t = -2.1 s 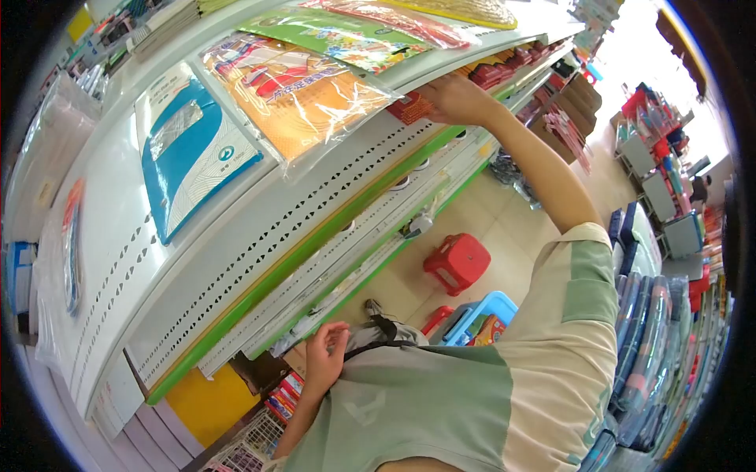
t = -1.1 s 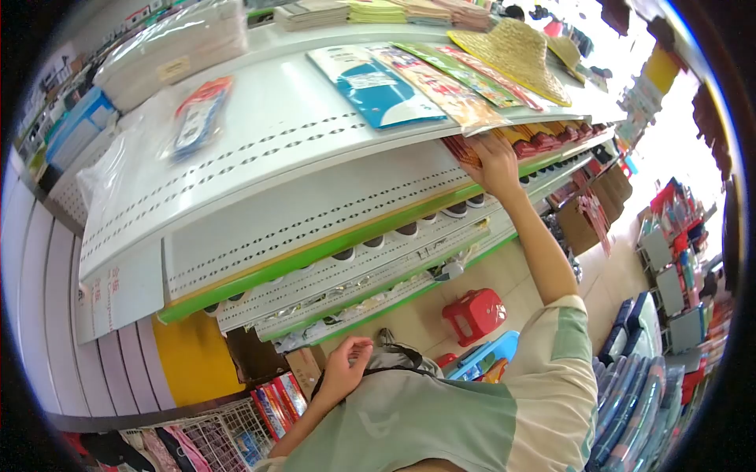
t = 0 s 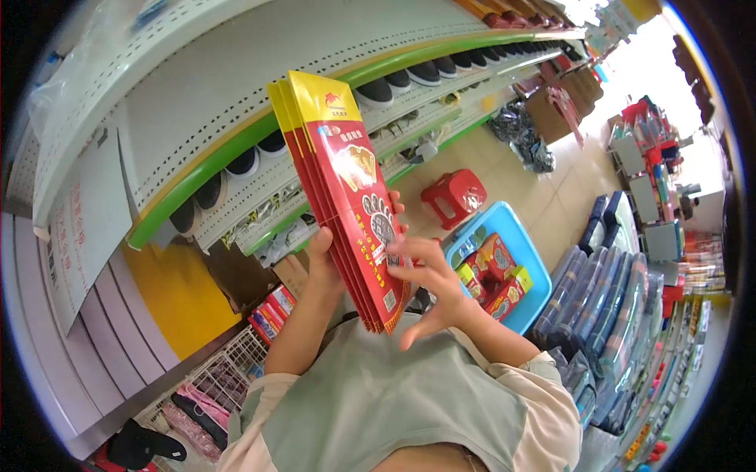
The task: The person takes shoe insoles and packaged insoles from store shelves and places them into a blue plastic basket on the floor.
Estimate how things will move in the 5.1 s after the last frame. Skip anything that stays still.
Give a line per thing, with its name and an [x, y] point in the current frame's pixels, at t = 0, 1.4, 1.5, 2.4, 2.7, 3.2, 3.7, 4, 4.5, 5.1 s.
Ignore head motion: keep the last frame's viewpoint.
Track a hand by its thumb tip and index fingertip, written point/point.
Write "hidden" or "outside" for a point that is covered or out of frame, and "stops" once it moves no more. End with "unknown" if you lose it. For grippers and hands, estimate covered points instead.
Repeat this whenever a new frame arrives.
stack of red insole packs with yellow tops: [343, 201] [492, 272] [488, 271] [483, 268] stops
left hand: [318, 230]/[375, 182] [454, 275]/[451, 278] [455, 276]/[452, 279] [461, 276]/[458, 280] [461, 275]/[459, 279] [458, 272]/[458, 276] [426, 227]/[428, 232] [389, 200]/[395, 205] [392, 172]/[397, 175] [453, 102]/[453, 104]
right hand: [393, 333]/[391, 271] [496, 269]/[496, 268] [494, 267]/[493, 266] [488, 266]/[484, 271] [486, 269]/[483, 277] [502, 270]/[499, 274] [511, 233]/[507, 235] [508, 165]/[505, 165] [529, 57]/[531, 58] [496, 15]/[510, 16]

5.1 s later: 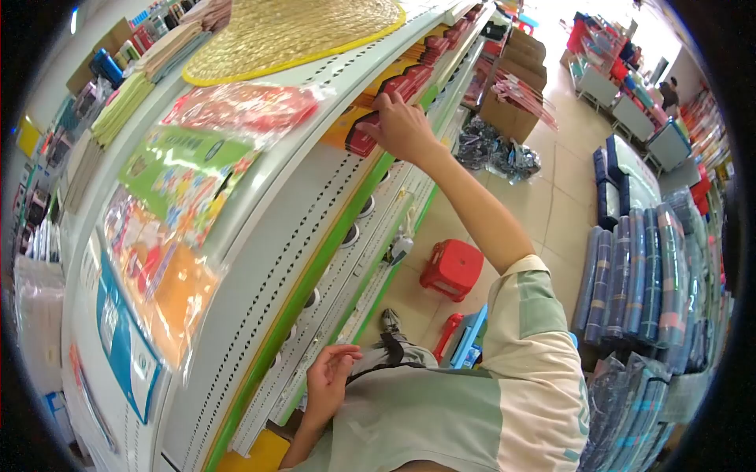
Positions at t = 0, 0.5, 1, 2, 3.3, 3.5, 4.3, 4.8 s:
stack of orange insole packs with red ends: [352, 130] [348, 137] [332, 154] [385, 410] [547, 360] [546, 357] [548, 359] [539, 382]
left hand: [349, 357]/[354, 348] [364, 308]/[369, 303] [352, 329]/[358, 322] [343, 418]/[350, 412] [442, 440]/[443, 435] unknown
right hand: [360, 128]/[381, 107] [341, 141]/[350, 110] [314, 140]/[307, 120] [388, 384]/[379, 351] [519, 343]/[519, 342] [515, 339]/[513, 338] [519, 340]/[508, 344] [506, 340]/[500, 340]

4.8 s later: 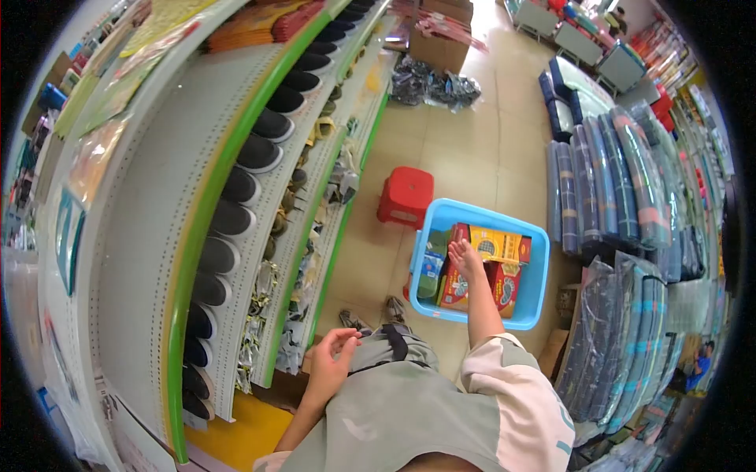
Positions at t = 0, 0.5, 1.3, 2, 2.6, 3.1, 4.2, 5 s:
stack of orange insole packs with red ends: [254, 29] [254, 29] [254, 29] [275, 27] [271, 24] [259, 40] [268, 80] [490, 310]
left hand: [354, 339]/[356, 333] [298, 341]/[302, 334] [275, 232]/[275, 219] [284, 186]/[282, 177] [288, 185]/[287, 178] [288, 192]/[288, 185] [281, 286]/[285, 278] [324, 358]/[332, 351]
right hand: [463, 239]/[457, 241] [391, 124]/[388, 127] [272, 16]/[294, 12] [268, 27]/[271, 14] [258, 29]/[269, 19] [250, 39]/[245, 31] [314, 95]/[324, 98] [487, 308]/[479, 298]

